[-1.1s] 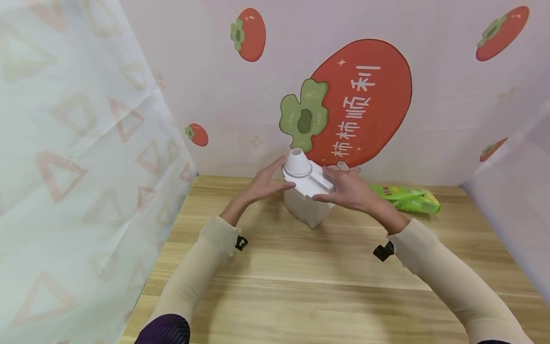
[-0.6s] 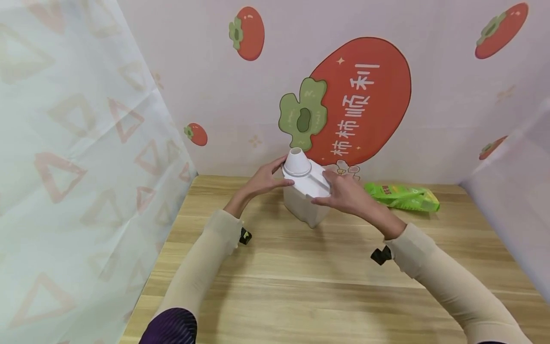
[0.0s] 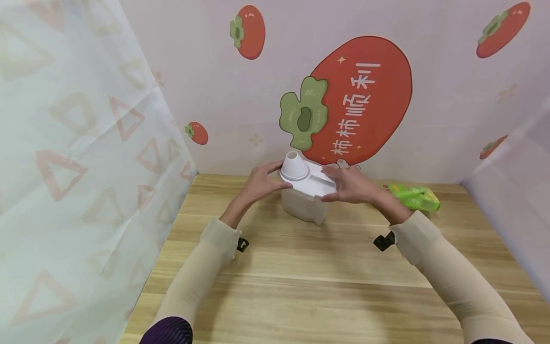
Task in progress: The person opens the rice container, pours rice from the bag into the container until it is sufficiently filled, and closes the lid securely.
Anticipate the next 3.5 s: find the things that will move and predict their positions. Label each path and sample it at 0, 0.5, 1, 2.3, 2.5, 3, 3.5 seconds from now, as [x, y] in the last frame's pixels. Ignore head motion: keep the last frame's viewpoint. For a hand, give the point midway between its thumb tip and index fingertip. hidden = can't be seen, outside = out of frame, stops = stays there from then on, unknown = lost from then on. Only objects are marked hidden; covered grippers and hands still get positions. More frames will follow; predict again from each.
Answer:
right hand: [323, 185] [324, 183] [325, 181] [339, 182] stops

